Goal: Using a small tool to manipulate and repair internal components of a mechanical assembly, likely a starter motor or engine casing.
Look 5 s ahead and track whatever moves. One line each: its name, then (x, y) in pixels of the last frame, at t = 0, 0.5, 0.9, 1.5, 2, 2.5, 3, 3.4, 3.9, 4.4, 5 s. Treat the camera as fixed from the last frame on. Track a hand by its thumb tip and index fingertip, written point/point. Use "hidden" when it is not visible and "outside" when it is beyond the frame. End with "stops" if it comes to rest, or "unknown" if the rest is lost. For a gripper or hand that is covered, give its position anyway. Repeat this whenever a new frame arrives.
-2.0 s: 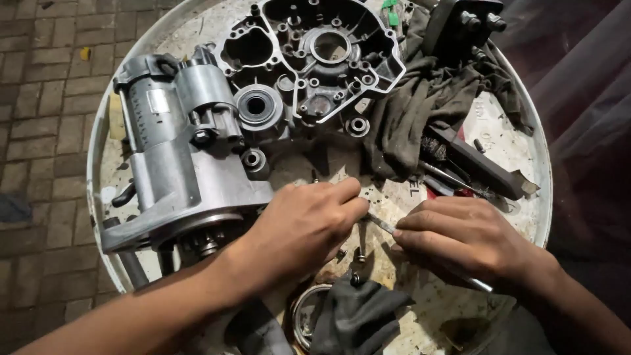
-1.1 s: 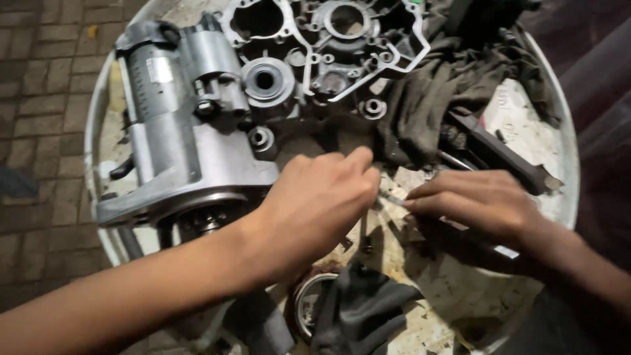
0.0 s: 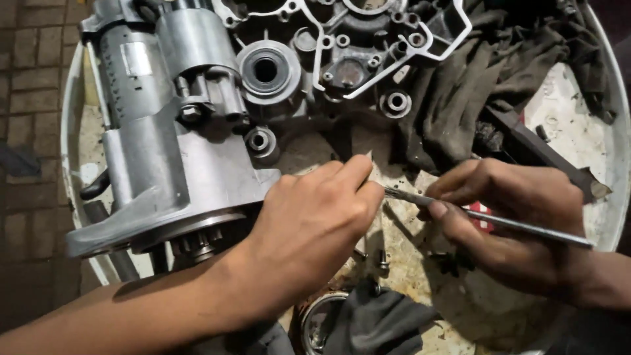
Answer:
thin metal-handled brush: (487, 218) (479, 226) (467, 249) (478, 225) (478, 199) (472, 228) (471, 227) (476, 225) (474, 232) stops
left hand: (355, 199)/(350, 208) (355, 198)/(351, 209) (353, 198)/(350, 209) (346, 188)/(354, 200) (353, 182)/(351, 201) (371, 188)/(350, 211) (361, 187)/(350, 212) (362, 193)/(351, 212) (364, 192)/(352, 210) (365, 194)/(354, 211) (355, 193)/(355, 211)
right hand: (431, 205)/(453, 212) (425, 218)/(453, 229) (414, 239)/(439, 247) (425, 212)/(452, 223) (425, 188)/(451, 203) (425, 219)/(445, 225) (426, 216)/(449, 222) (428, 216)/(451, 220) (428, 221)/(458, 226) (428, 223)/(454, 231) (426, 218)/(448, 228)

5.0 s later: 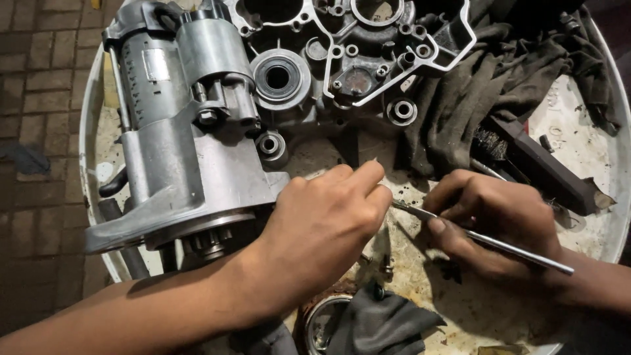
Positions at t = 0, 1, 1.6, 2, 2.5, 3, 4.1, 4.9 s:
thin metal-handled brush: (480, 237) (479, 249) (480, 252) (483, 247) (476, 248) (479, 249) (471, 252) (475, 252)
left hand: (361, 197)/(360, 214) (370, 199)/(362, 212) (372, 199)/(369, 208) (373, 196)/(365, 212) (370, 197)/(359, 213) (376, 198)/(361, 210) (369, 195)/(356, 209) (374, 197)/(360, 206)
right hand: (430, 223)/(452, 232) (430, 230)/(459, 240) (429, 232)/(460, 240) (433, 226)/(460, 239) (427, 230)/(456, 241) (430, 234)/(450, 249) (421, 234)/(456, 244) (427, 235)/(450, 243)

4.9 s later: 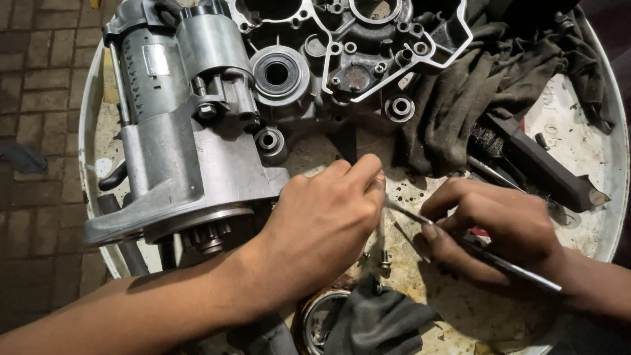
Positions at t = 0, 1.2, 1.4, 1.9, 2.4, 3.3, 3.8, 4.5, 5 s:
thin metal-handled brush: (471, 247) (467, 248) (474, 250) (480, 253) (463, 255) (529, 250) (510, 258) (475, 263) (474, 262)
left hand: (373, 194)/(358, 203) (371, 194)/(363, 188) (369, 198)/(358, 208) (380, 206)/(358, 214) (374, 202)/(360, 216) (393, 272)/(379, 244) (389, 241)/(367, 226) (367, 211)/(361, 217) (367, 209)/(362, 220)
right hand: (425, 230)/(447, 238) (422, 230)/(463, 242) (426, 229)/(466, 241) (430, 227)/(471, 242) (420, 226)/(462, 248) (488, 207)/(521, 229) (463, 212)/(493, 235) (429, 234)/(467, 249) (429, 231)/(477, 252)

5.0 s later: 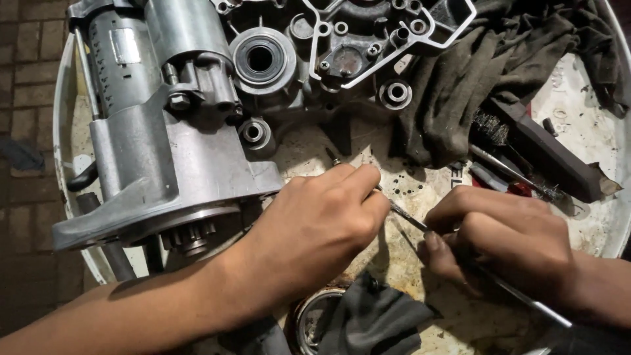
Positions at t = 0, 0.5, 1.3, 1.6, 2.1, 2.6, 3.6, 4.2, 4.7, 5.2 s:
thin metal-handled brush: (475, 261) (481, 267) (480, 268) (493, 253) (477, 262) (473, 265) (467, 263) (466, 269) (467, 260) (473, 263)
left hand: (361, 203)/(357, 215) (369, 206)/(359, 222) (368, 197)/(362, 209) (365, 187)/(361, 204) (363, 193)/(363, 203) (362, 191)/(362, 203) (375, 197)/(364, 200) (372, 193)/(363, 202) (360, 189)/(360, 201) (356, 193)/(362, 201)
right hand: (427, 228)/(478, 250) (428, 228)/(476, 249) (427, 230)/(468, 248) (441, 220)/(474, 236) (423, 231)/(468, 244) (420, 237)/(462, 247) (427, 228)/(470, 249) (427, 232)/(469, 256) (423, 226)/(459, 248) (428, 228)/(467, 248)

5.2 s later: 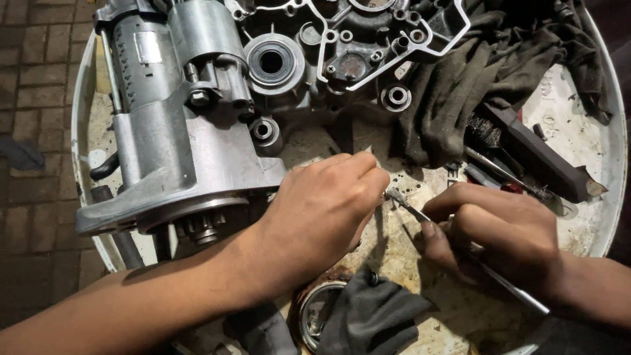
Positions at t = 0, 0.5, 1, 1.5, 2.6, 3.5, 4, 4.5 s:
thin metal-handled brush: (466, 252) (472, 244) (479, 246) (473, 250) (476, 253) (476, 258) (480, 251) (484, 249)
left hand: (357, 190)/(363, 197) (358, 189)/(361, 197) (368, 193)/(362, 200) (373, 194)/(364, 205) (367, 193)/(362, 208) (371, 190)/(364, 199) (367, 190)/(365, 201) (374, 192)/(367, 201)
right hand: (425, 220)/(461, 239) (428, 219)/(456, 232) (433, 215)/(469, 234) (426, 219)/(464, 236) (426, 224)/(466, 238) (423, 234)/(453, 240) (428, 220)/(464, 237) (431, 220)/(467, 237)

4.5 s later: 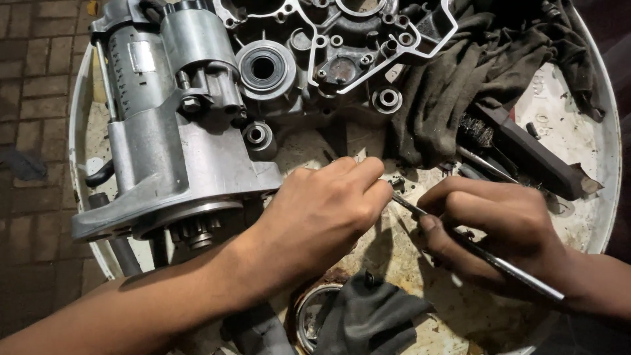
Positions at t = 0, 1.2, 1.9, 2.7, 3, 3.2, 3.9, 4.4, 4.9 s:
thin metal-handled brush: (476, 248) (479, 242) (476, 249) (482, 258) (479, 251) (478, 253) (481, 257) (476, 262) (474, 261)
left hand: (368, 194)/(361, 203) (373, 197)/(363, 206) (373, 198)/(368, 207) (376, 201)/(370, 208) (372, 199)/(370, 205) (372, 198)/(370, 206) (374, 197)/(369, 207) (389, 219)/(368, 206) (387, 222)/(368, 204)
right hand: (424, 220)/(460, 236) (424, 218)/(444, 232) (422, 215)/(450, 230) (428, 217)/(453, 237) (426, 213)/(447, 233) (427, 216)/(455, 233) (425, 218)/(447, 235) (425, 223)/(453, 241) (419, 228)/(435, 240)

